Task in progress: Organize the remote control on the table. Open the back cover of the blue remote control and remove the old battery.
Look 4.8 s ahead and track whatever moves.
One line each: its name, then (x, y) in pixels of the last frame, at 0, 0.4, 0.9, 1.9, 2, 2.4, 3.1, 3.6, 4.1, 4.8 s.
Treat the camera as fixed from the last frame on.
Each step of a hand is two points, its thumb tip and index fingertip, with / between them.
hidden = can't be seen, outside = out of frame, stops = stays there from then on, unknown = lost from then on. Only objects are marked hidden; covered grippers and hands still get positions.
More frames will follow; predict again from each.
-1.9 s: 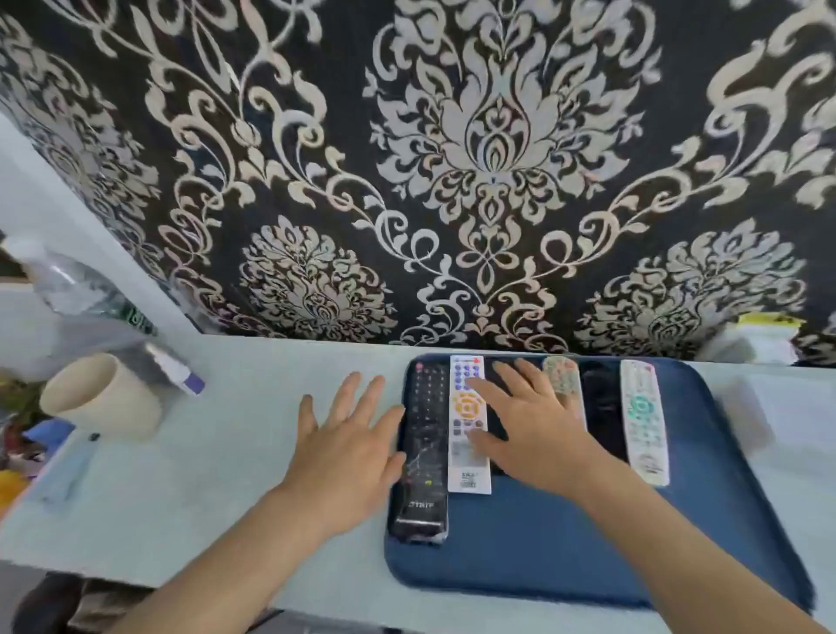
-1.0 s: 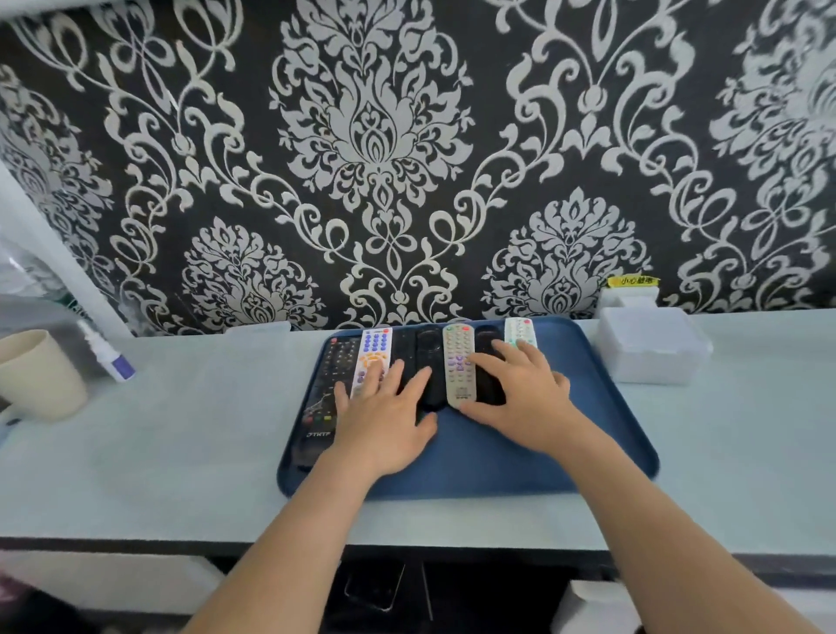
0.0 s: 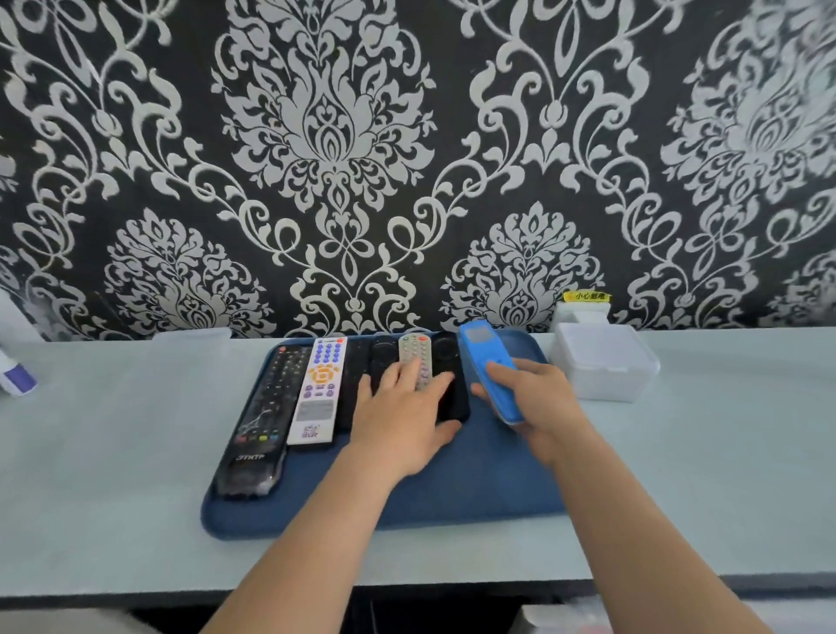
blue remote with white button face: (492, 370) (500, 354) (506, 360) (528, 354) (527, 350) (503, 353) (496, 363) (495, 357) (495, 342) (512, 322)
blue battery cover: (503, 396) (520, 379) (511, 394) (491, 390) (498, 409) (477, 461) stops
purple battery: hidden hidden hidden (520, 380) (521, 378) (503, 390) (499, 397) hidden hidden hidden
purple battery: hidden hidden hidden (531, 382) (532, 379) (513, 386) (507, 397) (500, 385) (481, 367) (503, 365)
left hand: (458, 419)/(449, 366) (505, 387)/(522, 360) (502, 391)/(506, 337) (485, 397)/(516, 368) (494, 420)/(523, 393) (508, 405)/(505, 382) (497, 385)/(498, 367) (497, 383)/(502, 352) (433, 354)/(460, 329) (500, 370)/(489, 349)
right hand: (487, 370)/(482, 366) (501, 350)/(478, 353) (501, 374)/(479, 349) (534, 336)/(509, 342) (536, 332)/(507, 341) (514, 333)/(486, 340) (500, 363)/(481, 366) (504, 343)/(475, 354) (501, 339)/(466, 340) (507, 342)/(494, 325)

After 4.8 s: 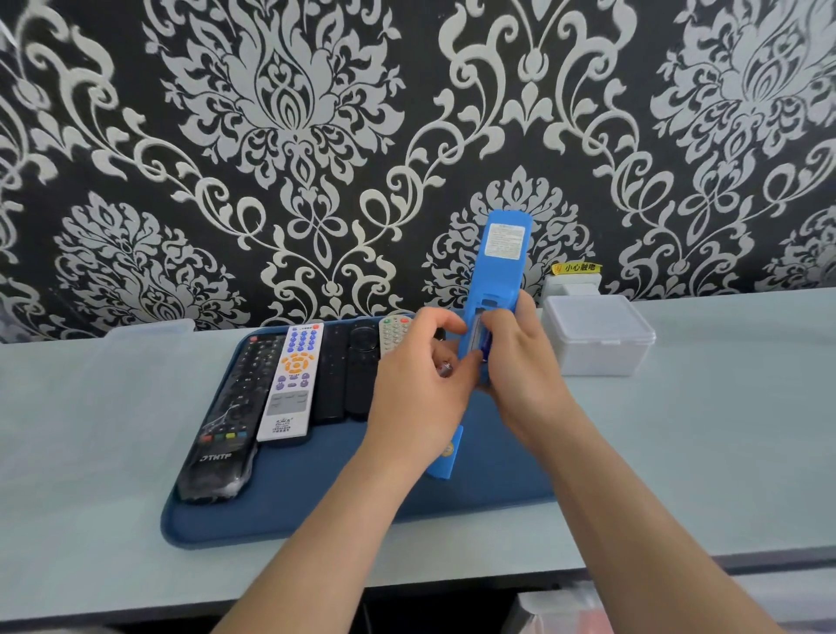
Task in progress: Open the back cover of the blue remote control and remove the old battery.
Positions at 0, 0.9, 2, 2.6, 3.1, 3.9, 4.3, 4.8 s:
blue remote with white button face: (492, 297) (491, 295) (469, 361) (474, 363) (476, 357) (482, 373) (484, 399) (484, 399)
purple battery: (485, 345) (493, 345) (458, 317) (460, 322) (456, 322) (432, 319) hidden hidden
left hand: (480, 350)/(468, 328) (511, 350)/(503, 328) (450, 316)/(464, 325) (460, 318)/(462, 321) (462, 318)/(470, 307) (436, 313)/(449, 301) (585, 353)/(574, 326) (488, 321)/(490, 331)
right hand: (487, 320)/(473, 302) (497, 324)/(490, 319) (457, 328)/(427, 300) (472, 333)/(444, 271) (479, 324)/(451, 281) (474, 340)/(475, 317) (602, 350)/(619, 277) (522, 330)/(506, 281)

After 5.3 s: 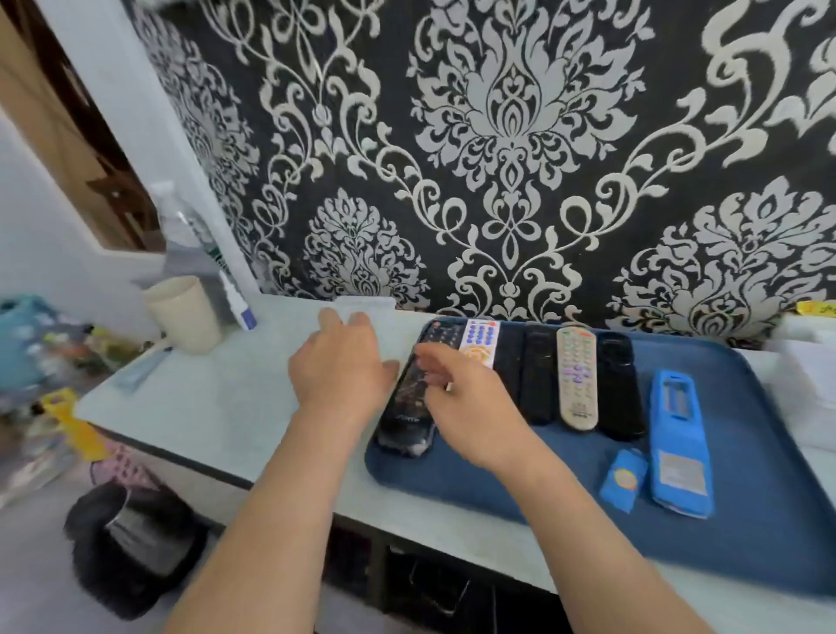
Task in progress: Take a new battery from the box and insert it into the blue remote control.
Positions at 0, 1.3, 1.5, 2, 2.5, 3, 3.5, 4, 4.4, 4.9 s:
white lidded battery box: (810, 390) (810, 390) (810, 390) (810, 390) (810, 390) outside outside outside outside outside
left hand: (396, 356)/(359, 328) (346, 337)/(350, 353) (318, 332)/(335, 323) (328, 359)/(335, 363) (608, 440)/(607, 407) (722, 430)/(720, 423) outside outside (797, 351)/(800, 351) (822, 388)/outside
right hand: (434, 389)/(410, 349) (350, 371)/(350, 387) (348, 365)/(347, 378) (414, 361)/(398, 331) (637, 359)/(640, 314) (769, 422)/(820, 360) outside outside outside outside

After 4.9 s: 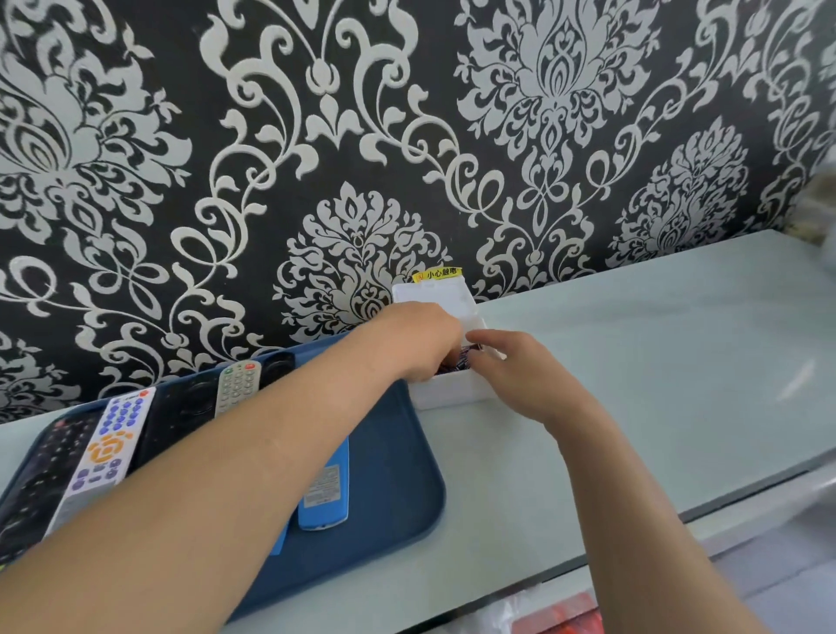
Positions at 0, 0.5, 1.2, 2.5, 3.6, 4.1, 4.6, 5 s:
blue remote with white button face: (329, 477) (329, 477) (317, 457) (170, 444) (146, 463) (161, 460) (193, 438) (183, 440)
purple battery: hidden (446, 324) (199, 378) (170, 378) (176, 380) (194, 390) (228, 364) (217, 368)
purple battery: hidden hidden (205, 408) (106, 420) hidden hidden (154, 393) (158, 383)
left hand: (421, 346)/(442, 363) (451, 341)/(460, 335) (195, 358)/(209, 338) (189, 398)/(171, 341) (185, 385)/(156, 343) (175, 361)/(176, 355) (143, 378)/(164, 354) (153, 367)/(160, 345)
right hand: (470, 351)/(465, 331) (497, 343)/(473, 319) (300, 434)/(347, 398) (188, 364)/(172, 387) (170, 396)/(130, 408) (200, 400)/(146, 416) (168, 401)/(198, 378) (157, 407)/(189, 372)

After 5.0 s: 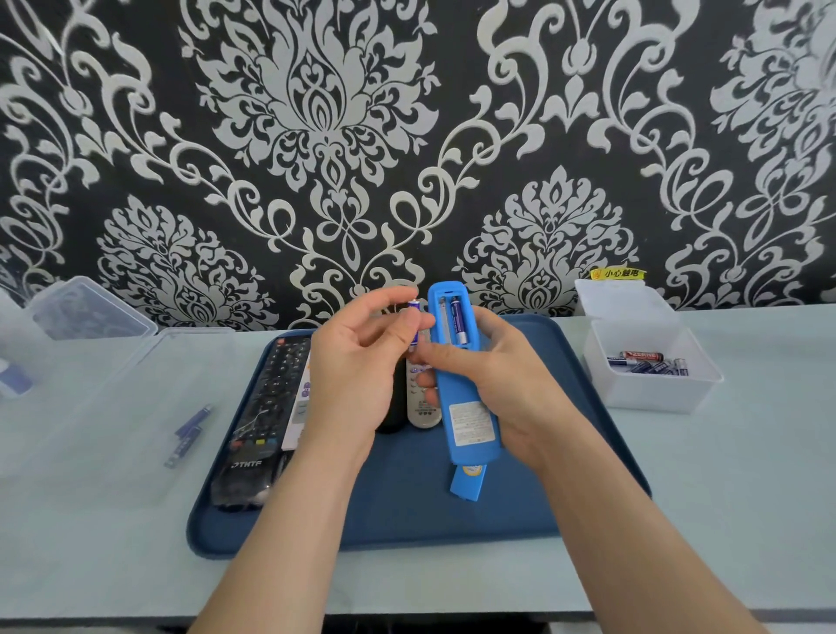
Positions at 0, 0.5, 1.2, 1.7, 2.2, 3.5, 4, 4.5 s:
blue remote with white button face: (462, 375) (465, 371) (473, 382) (485, 399) (547, 387) (499, 306) (510, 343) (500, 347)
blue battery cover: (469, 477) (469, 477) (469, 477) (469, 477) (469, 477) (415, 337) (502, 366) (496, 376)
purple battery: (458, 320) (455, 323) (458, 319) (459, 344) (517, 331) (458, 334) (516, 360) hidden
purple battery: (413, 323) (427, 313) (448, 316) (451, 359) (507, 336) (451, 332) hidden hidden
left hand: (412, 308)/(420, 291) (435, 297)/(419, 290) (454, 317)/(445, 312) (444, 325)/(431, 300) (471, 346)/(451, 322) (437, 325)/(442, 291) (495, 335)/(487, 325) (493, 342)/(490, 326)
right hand: (414, 343)/(426, 320) (456, 304)/(429, 328) (461, 320)/(437, 337) (453, 352)/(432, 354) (509, 343)/(492, 331) (524, 278)/(486, 279) (523, 284)/(472, 312) (511, 281)/(461, 319)

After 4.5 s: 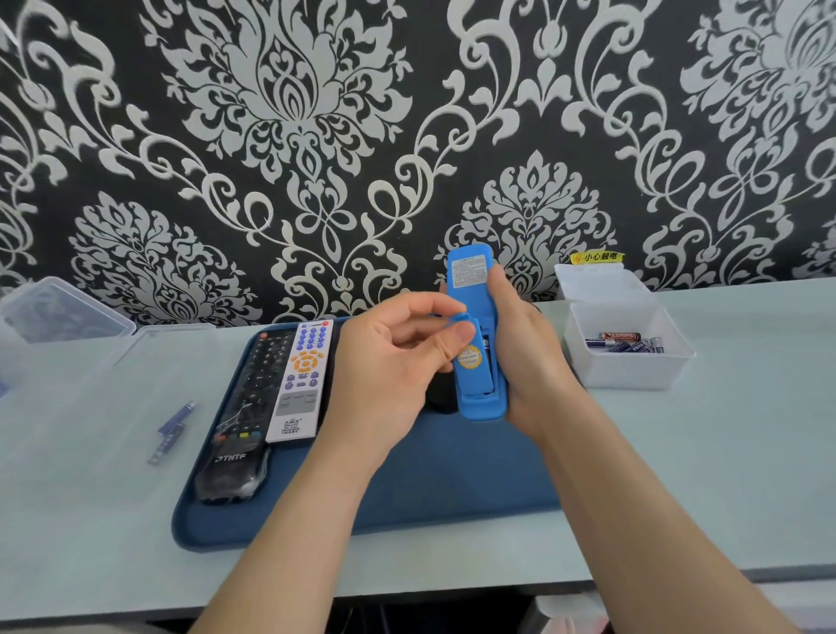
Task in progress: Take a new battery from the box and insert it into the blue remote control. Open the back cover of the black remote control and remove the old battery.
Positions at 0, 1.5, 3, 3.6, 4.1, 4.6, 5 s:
blue remote with white button face: (477, 331) (515, 343) (543, 346) (543, 346) (543, 346) hidden hidden
slim black rounded remote: (441, 391) (441, 391) (467, 374) (446, 316) (452, 315) (467, 294) (469, 306)
left hand: (469, 326)/(466, 310) (522, 368)/(540, 380) (467, 362)/(457, 325) (448, 323)/(443, 286) (459, 355)/(440, 281) (466, 317)/(462, 348) (474, 346)/(482, 359)
right hand: (488, 266)/(441, 306) (492, 321)/(493, 334) (474, 349)/(468, 352) (458, 291)/(413, 319) (447, 309)/(422, 309) (482, 272)/(443, 283) (475, 279)/(451, 290)

